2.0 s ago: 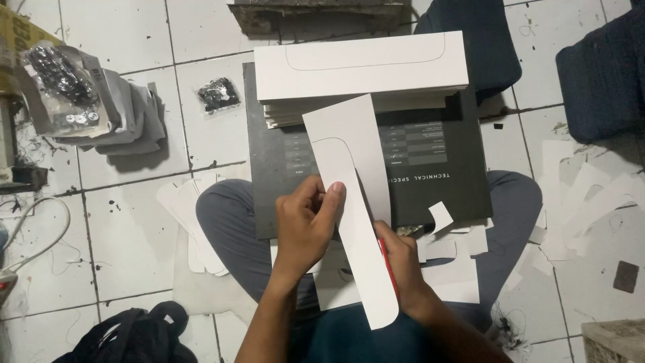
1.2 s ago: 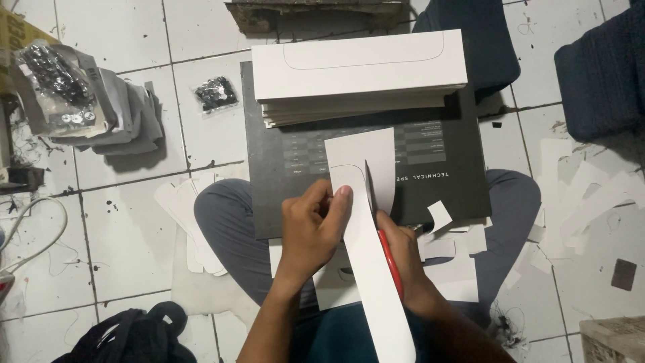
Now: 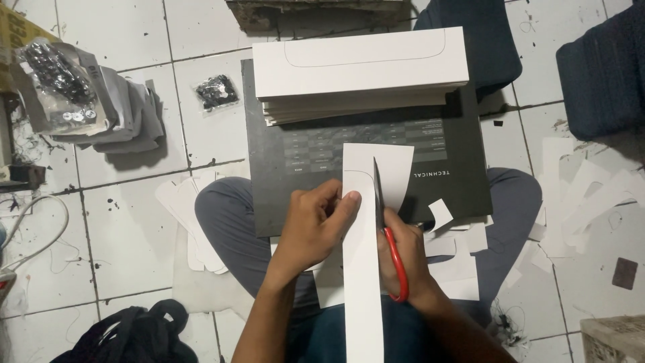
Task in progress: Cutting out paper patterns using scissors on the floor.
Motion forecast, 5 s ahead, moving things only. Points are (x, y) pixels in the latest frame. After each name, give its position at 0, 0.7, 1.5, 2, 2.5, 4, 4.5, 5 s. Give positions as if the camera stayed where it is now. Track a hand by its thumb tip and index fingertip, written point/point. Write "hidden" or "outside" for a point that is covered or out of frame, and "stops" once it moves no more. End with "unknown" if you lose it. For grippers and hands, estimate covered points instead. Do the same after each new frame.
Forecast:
scissors with red and yellow handles: (384, 226) (385, 225) (408, 221) (399, 228) (399, 226) (396, 227) (392, 229) (387, 227)
white paper pattern sheet: (364, 247) (352, 242) (374, 213) (350, 223) (330, 234) (315, 252) (289, 236) (305, 247)
left hand: (358, 197)/(350, 217) (357, 197)/(344, 217) (368, 222)/(374, 202) (371, 229)/(378, 252) (369, 224)/(368, 222) (376, 205)/(378, 220) (356, 197)/(354, 214) (366, 201)/(366, 215)
right hand: (376, 230)/(366, 229) (372, 228)/(367, 237) (396, 223)/(385, 225) (392, 229)/(374, 232) (394, 229)/(379, 236) (387, 230)/(375, 236) (382, 231)/(368, 234) (374, 234)/(362, 230)

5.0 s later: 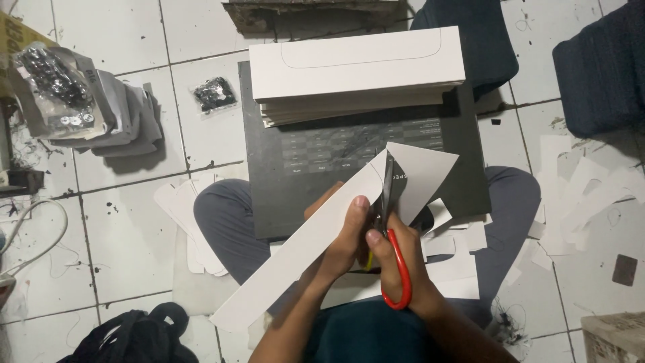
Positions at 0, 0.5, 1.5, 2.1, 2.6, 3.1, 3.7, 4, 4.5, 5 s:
white paper pattern sheet: (302, 247) (312, 257) (293, 245) (298, 253) (300, 254) (291, 245) (275, 242) (278, 246) (274, 242) (264, 239)
left hand: (363, 201)/(364, 214) (371, 204)/(372, 221) (363, 203)/(365, 218) (365, 205)/(367, 219) (365, 205)/(369, 222) (361, 204)/(364, 221) (350, 205)/(349, 220) (353, 205)/(351, 221) (350, 206)/(350, 221) (343, 206)/(342, 221)
right hand: (372, 233)/(360, 230) (375, 232)/(365, 225) (372, 233)/(362, 232) (371, 235)/(366, 237) (373, 236)/(365, 238) (372, 236)/(364, 236) (373, 237)/(363, 238) (371, 238)/(363, 237) (375, 237)/(365, 239) (373, 238)/(364, 245)

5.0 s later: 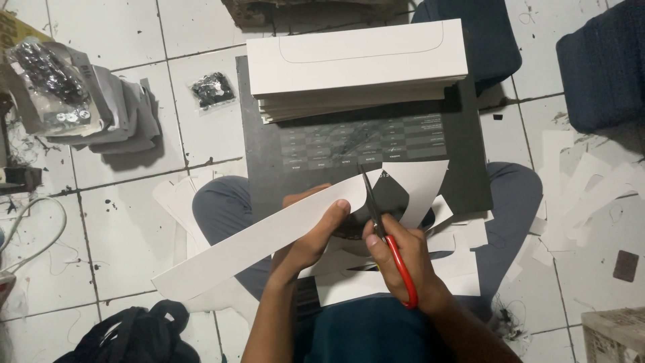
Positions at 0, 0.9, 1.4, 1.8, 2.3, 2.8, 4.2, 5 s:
scissors with red and yellow handles: (383, 232) (402, 214) (369, 230) (345, 231) (351, 230) (372, 215) (394, 203) (383, 233)
white paper pattern sheet: (262, 238) (296, 212) (258, 178) (149, 242) (150, 239) hidden hidden hidden
white paper pattern sheet: (356, 56) (356, 56) (356, 56) (356, 56) (356, 56) (356, 56) (254, 249) (256, 197)
left hand: (343, 204)/(342, 219) (375, 213)/(348, 227) (281, 207)/(290, 221) (157, 270)/(175, 276) (197, 248)/(192, 235) (339, 134)/(331, 95) (258, 249)/(255, 220) (331, 187)/(346, 208)
right hand: (373, 237)/(364, 244) (391, 206)/(388, 229) (355, 231)/(348, 233) (332, 235)/(326, 236) (338, 235)/(333, 236) (359, 221)/(350, 220) (394, 201)/(375, 205) (376, 239)/(355, 223)

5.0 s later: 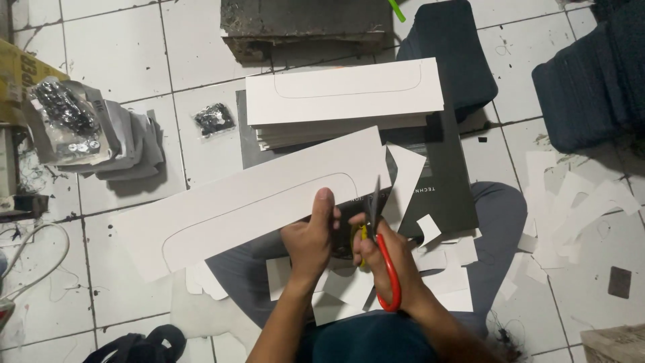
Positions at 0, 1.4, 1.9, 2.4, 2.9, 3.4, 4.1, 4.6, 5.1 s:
white paper pattern sheet: (254, 202) (267, 213) (261, 208) (258, 199) (248, 180) (257, 164) (291, 131) (290, 133) (299, 128)
left hand: (324, 193)/(340, 213) (334, 207)/(346, 223) (332, 206)/(343, 231) (328, 207)/(336, 231) (323, 203)/(324, 238) (323, 193)/(321, 225) (337, 197)/(329, 227) (339, 198)/(331, 227) (339, 198)/(332, 222)
right hand: (367, 241)/(348, 228) (368, 242)/(354, 238) (369, 245)/(353, 245) (366, 246)/(353, 250) stops

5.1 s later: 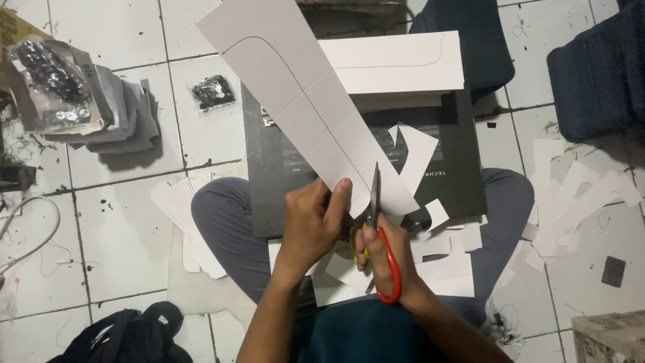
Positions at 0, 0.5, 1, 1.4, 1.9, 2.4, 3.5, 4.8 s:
white paper pattern sheet: (307, 106) (318, 102) (326, 104) (326, 104) (327, 105) (326, 107) (343, 131) (341, 130)
left hand: (347, 183)/(338, 208) (344, 184)/(336, 204) (342, 186)/(329, 209) (340, 187)/(326, 210) (339, 186)/(322, 211) (339, 187)/(323, 211) (342, 182)/(341, 201) (342, 183)/(338, 207)
right hand: (367, 228)/(355, 238) (366, 232)/(348, 234) (361, 236)/(348, 241) (360, 240)/(348, 244) (361, 241)/(349, 247) (361, 238)/(351, 249) stops

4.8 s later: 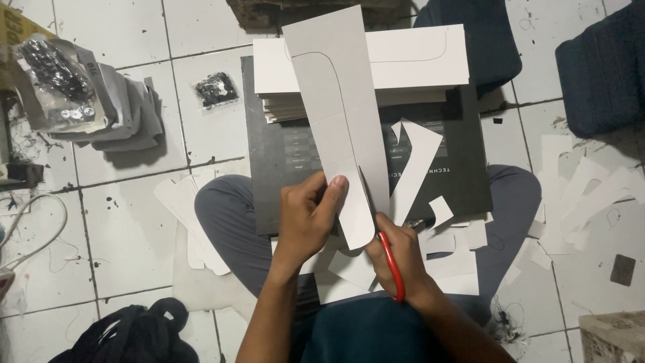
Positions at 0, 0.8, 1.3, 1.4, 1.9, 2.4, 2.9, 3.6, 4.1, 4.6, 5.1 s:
white paper pattern sheet: (343, 127) (330, 137) (338, 145) (339, 145) (330, 154) (354, 178) (352, 180) (357, 206) (363, 214) (363, 212) (373, 238)
left hand: (343, 181)/(339, 206) (328, 168)/(325, 188) (335, 175)/(332, 198) (336, 176)/(331, 199) (322, 168)/(326, 176) (340, 181)/(332, 202) (340, 184)/(334, 203) (339, 178)/(336, 200) (344, 179)/(341, 208) (340, 177)/(344, 205) (351, 182)/(347, 208)
right hand: (365, 235)/(364, 241) (357, 240)/(357, 243) (364, 236)/(361, 237) (367, 234)/(360, 236) (362, 240)/(361, 243) (362, 237)/(362, 231) (361, 238)/(363, 236) (363, 238)/(361, 227) (360, 241)/(368, 238) (354, 244)/(366, 241) (363, 226)/(366, 232)

